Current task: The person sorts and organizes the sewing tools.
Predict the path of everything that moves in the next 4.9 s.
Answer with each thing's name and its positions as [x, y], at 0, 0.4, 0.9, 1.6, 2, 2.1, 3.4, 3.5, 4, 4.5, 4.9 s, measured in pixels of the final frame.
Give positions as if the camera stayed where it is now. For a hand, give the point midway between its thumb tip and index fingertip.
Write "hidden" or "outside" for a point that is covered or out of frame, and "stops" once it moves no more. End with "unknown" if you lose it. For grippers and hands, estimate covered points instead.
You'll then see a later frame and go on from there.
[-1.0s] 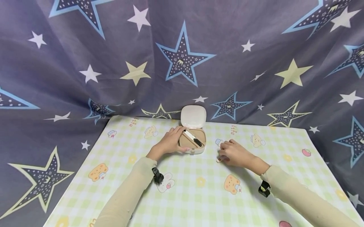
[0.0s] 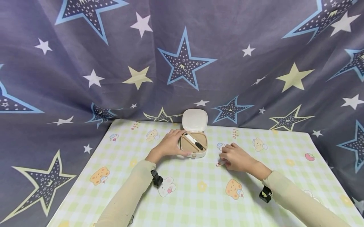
small white needle tube: [220, 164] [220, 164] [219, 163] [218, 159] [216, 150] [214, 145] [201, 134] [201, 134] [198, 135] stops
right hand: [221, 161] [220, 161] [220, 161] [217, 158] [215, 150] [213, 146] [199, 136] stops

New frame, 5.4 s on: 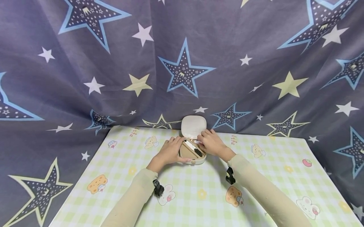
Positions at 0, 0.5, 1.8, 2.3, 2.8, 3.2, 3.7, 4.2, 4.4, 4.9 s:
right hand: [196, 142] [195, 142] [216, 143] [225, 156] [231, 164] [234, 167] [238, 167] [238, 165] stops

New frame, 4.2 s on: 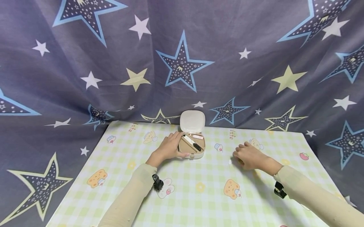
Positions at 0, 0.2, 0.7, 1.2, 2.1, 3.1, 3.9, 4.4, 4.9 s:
gold thimble ring: hidden hidden hidden [231, 153] [215, 141] [204, 138] [202, 140] stops
right hand: [236, 160] [236, 160] [235, 159] [226, 153] [210, 142] [198, 139] [198, 140] stops

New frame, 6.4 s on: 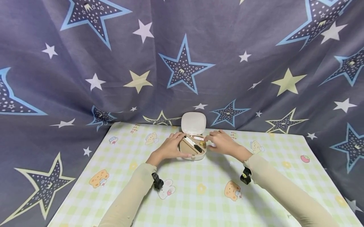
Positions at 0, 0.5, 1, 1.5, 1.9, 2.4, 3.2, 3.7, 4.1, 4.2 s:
right hand: [202, 144] [207, 144] [211, 145] [214, 149] [218, 153] [224, 160] stops

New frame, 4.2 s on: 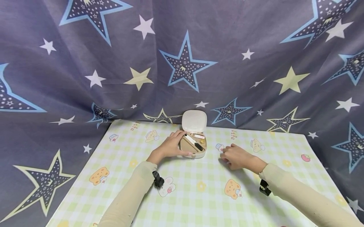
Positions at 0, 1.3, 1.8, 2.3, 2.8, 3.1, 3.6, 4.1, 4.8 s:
white sewing box with hinged lid: [193, 141] [192, 140] [191, 138] [192, 132] stops
right hand: [225, 161] [195, 144] [188, 146] [187, 146] stops

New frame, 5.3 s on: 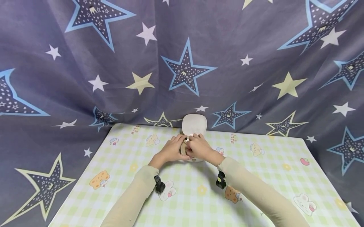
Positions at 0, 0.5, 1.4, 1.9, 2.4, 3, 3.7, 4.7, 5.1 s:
white sewing box with hinged lid: [193, 132] [193, 130] [194, 143] [193, 143] [193, 143] [194, 143] [194, 145] [194, 148] [194, 148]
left hand: [185, 146] [185, 146] [185, 146] [174, 121] [175, 120] [176, 121] [180, 127] [181, 139] [181, 143]
right hand: [185, 150] [182, 144] [199, 116] [202, 119] [203, 121] [204, 121] [204, 125] [199, 140] [199, 144]

